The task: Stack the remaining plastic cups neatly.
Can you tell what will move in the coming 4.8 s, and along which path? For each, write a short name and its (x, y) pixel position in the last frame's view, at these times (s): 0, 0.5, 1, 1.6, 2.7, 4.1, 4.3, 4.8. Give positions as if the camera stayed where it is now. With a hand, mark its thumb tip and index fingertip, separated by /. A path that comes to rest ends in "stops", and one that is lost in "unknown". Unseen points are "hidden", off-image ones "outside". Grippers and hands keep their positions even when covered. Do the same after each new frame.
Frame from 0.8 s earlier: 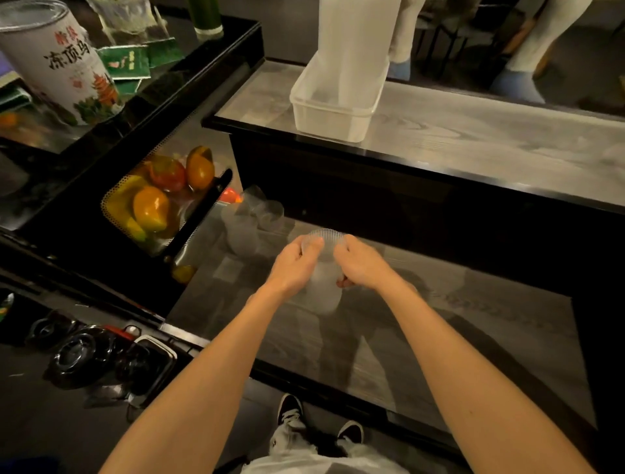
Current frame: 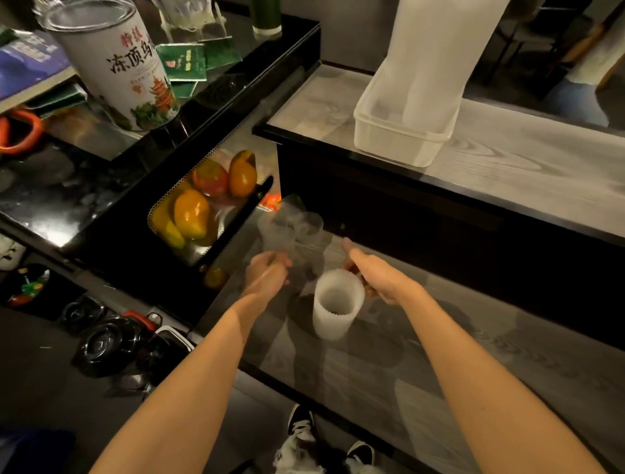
translucent plastic cup: (305, 259) (305, 259) (289, 249) (295, 253) stops
translucent plastic cup: (309, 230) (309, 230) (309, 230) (309, 226) (303, 237) (297, 244) stops
translucent plastic cup: (275, 233) (275, 233) (275, 233) (275, 229) (280, 234) (300, 222) (302, 229) (300, 248)
left hand: (283, 252)/(291, 265) (275, 230)/(263, 241) (287, 246)/(277, 247) (286, 232)/(283, 219) (281, 223)/(284, 231) (295, 212)/(283, 206) (286, 211)/(288, 219) (282, 227)/(286, 241)
right hand: (341, 242)/(337, 273) (302, 250)/(296, 239) (300, 249)/(301, 251) (312, 247)/(311, 226) (315, 239)/(316, 235) (304, 220)/(294, 217) (316, 213)/(321, 206) (309, 237)/(309, 235)

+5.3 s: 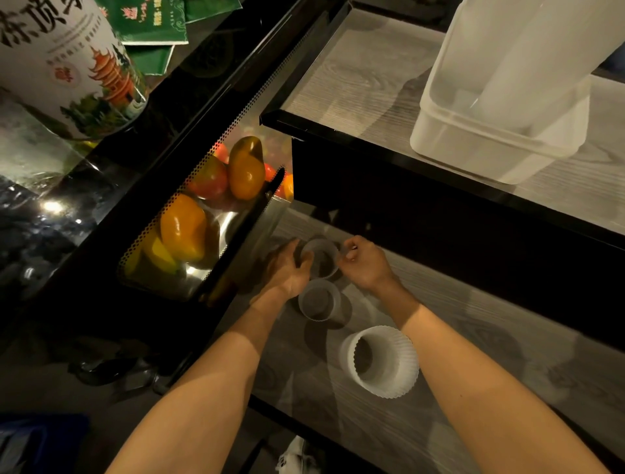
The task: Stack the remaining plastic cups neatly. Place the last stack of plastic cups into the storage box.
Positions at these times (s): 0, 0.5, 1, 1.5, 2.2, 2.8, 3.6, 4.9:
stack of ribbed plastic cups: (380, 362) (380, 362) (380, 362) (380, 362) (380, 362) (380, 362) (391, 337) outside
translucent plastic cup: (322, 302) (322, 302) (324, 313) (348, 291) (423, 423) hidden hidden hidden
translucent plastic cup: (320, 258) (323, 255) (321, 300) (344, 269) (395, 347) (400, 359) hidden hidden
left hand: (310, 249)/(302, 238) (301, 239)/(306, 243) (304, 286)/(305, 277) (316, 253)/(324, 252) (362, 317)/(371, 330) (368, 333)/(375, 348) (382, 379)/(380, 318) outside
right hand: (337, 257)/(340, 246) (341, 249)/(338, 245) (343, 303)/(343, 292) (368, 253)/(362, 254) (427, 326)/(426, 330) (426, 356)/(435, 360) (408, 376)/(415, 325) outside

